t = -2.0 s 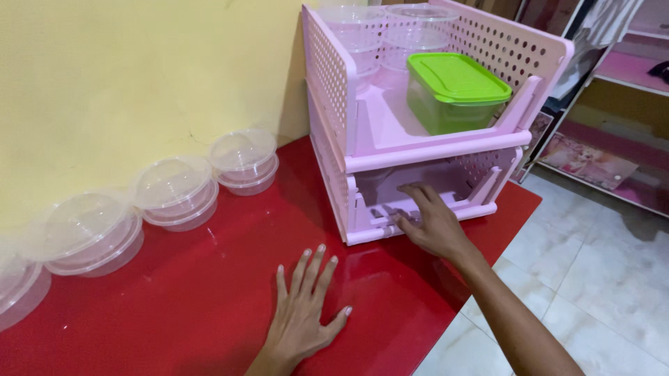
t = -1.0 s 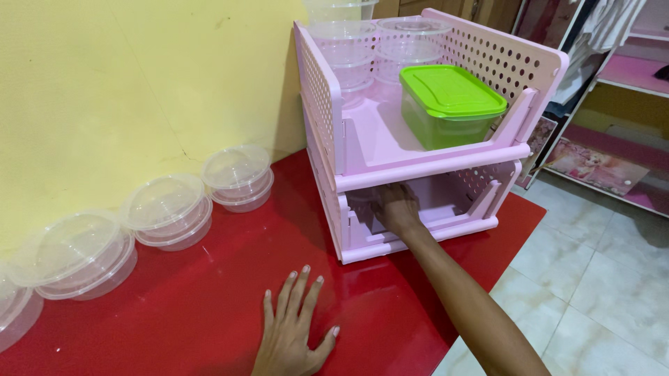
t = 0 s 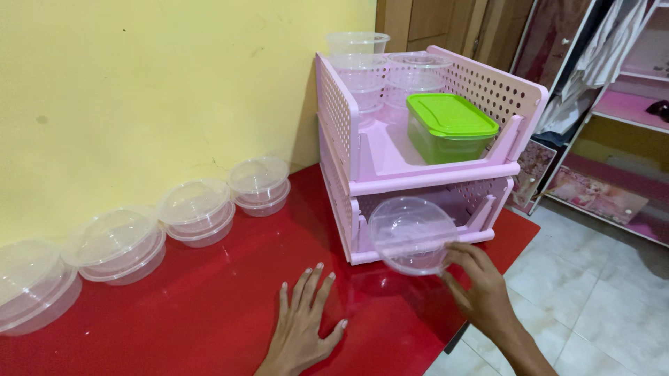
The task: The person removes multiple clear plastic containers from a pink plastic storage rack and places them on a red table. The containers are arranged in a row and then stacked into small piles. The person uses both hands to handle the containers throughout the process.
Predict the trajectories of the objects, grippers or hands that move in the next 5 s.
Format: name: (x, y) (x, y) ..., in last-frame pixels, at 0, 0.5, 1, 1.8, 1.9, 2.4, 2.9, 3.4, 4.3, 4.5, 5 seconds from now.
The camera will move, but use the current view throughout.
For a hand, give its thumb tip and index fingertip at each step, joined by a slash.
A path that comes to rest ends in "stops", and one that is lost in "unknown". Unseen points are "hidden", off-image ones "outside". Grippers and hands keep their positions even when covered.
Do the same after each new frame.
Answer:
clear round plastic container: (412, 235) (311, 312) (173, 351) (7, 368) (6, 366) (19, 365) stops
left hand: (342, 324)/(327, 272) (309, 372)/(306, 315) outside/(170, 362) outside/(7, 370) outside/(5, 370) (100, 374)/(50, 325) (276, 305)/(244, 243) (364, 239)/(334, 175) (346, 198)/(310, 141) (337, 194)/(303, 145) (332, 191)/(298, 145)
right hand: (443, 274)/(447, 259) (356, 340)/(352, 318) (264, 353)/(241, 323) (256, 350)/(239, 329) (256, 353)/(240, 332) (249, 359)/(235, 334) (336, 305)/(331, 276) (430, 250)/(430, 227) (377, 86)/(390, 58) (360, 71)/(376, 38) (355, 60)/(362, 47)

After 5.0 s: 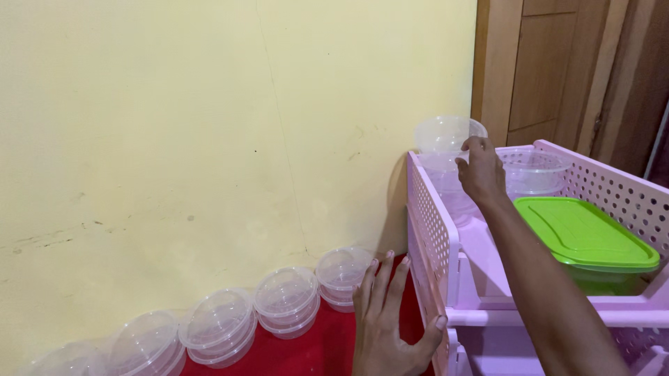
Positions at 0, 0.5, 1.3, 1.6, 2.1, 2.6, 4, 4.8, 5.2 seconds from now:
clear round plastic container: (450, 138) (463, 127) (319, 257) (217, 345) outside outside outside stops
left hand: (439, 321)/(400, 262) (432, 330)/(393, 266) outside outside outside outside outside/(439, 317) (482, 339)/(448, 272) (473, 338)/(442, 270)
right hand: (457, 162)/(465, 149) (477, 160)/(493, 148) (349, 329)/(359, 297) outside/(237, 363) outside outside (558, 357)/(565, 318) (547, 186)/(561, 158) (544, 172)/(550, 162)

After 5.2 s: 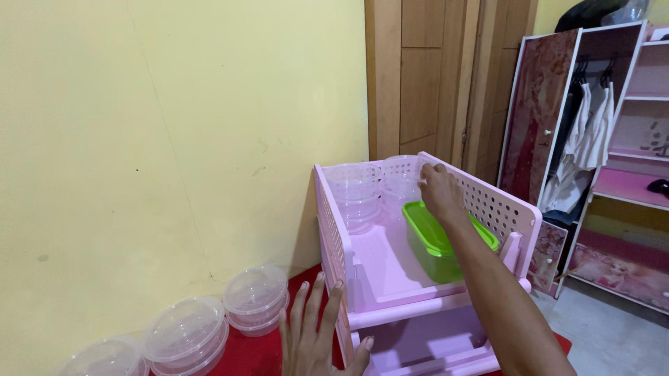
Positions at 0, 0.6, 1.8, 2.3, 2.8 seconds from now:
clear round plastic container: (406, 175) (396, 189) outside outside outside
left hand: (366, 343)/(335, 282) outside/(302, 320) outside outside outside
right hand: (419, 184)/(424, 175) (426, 229)/(441, 217) outside outside outside

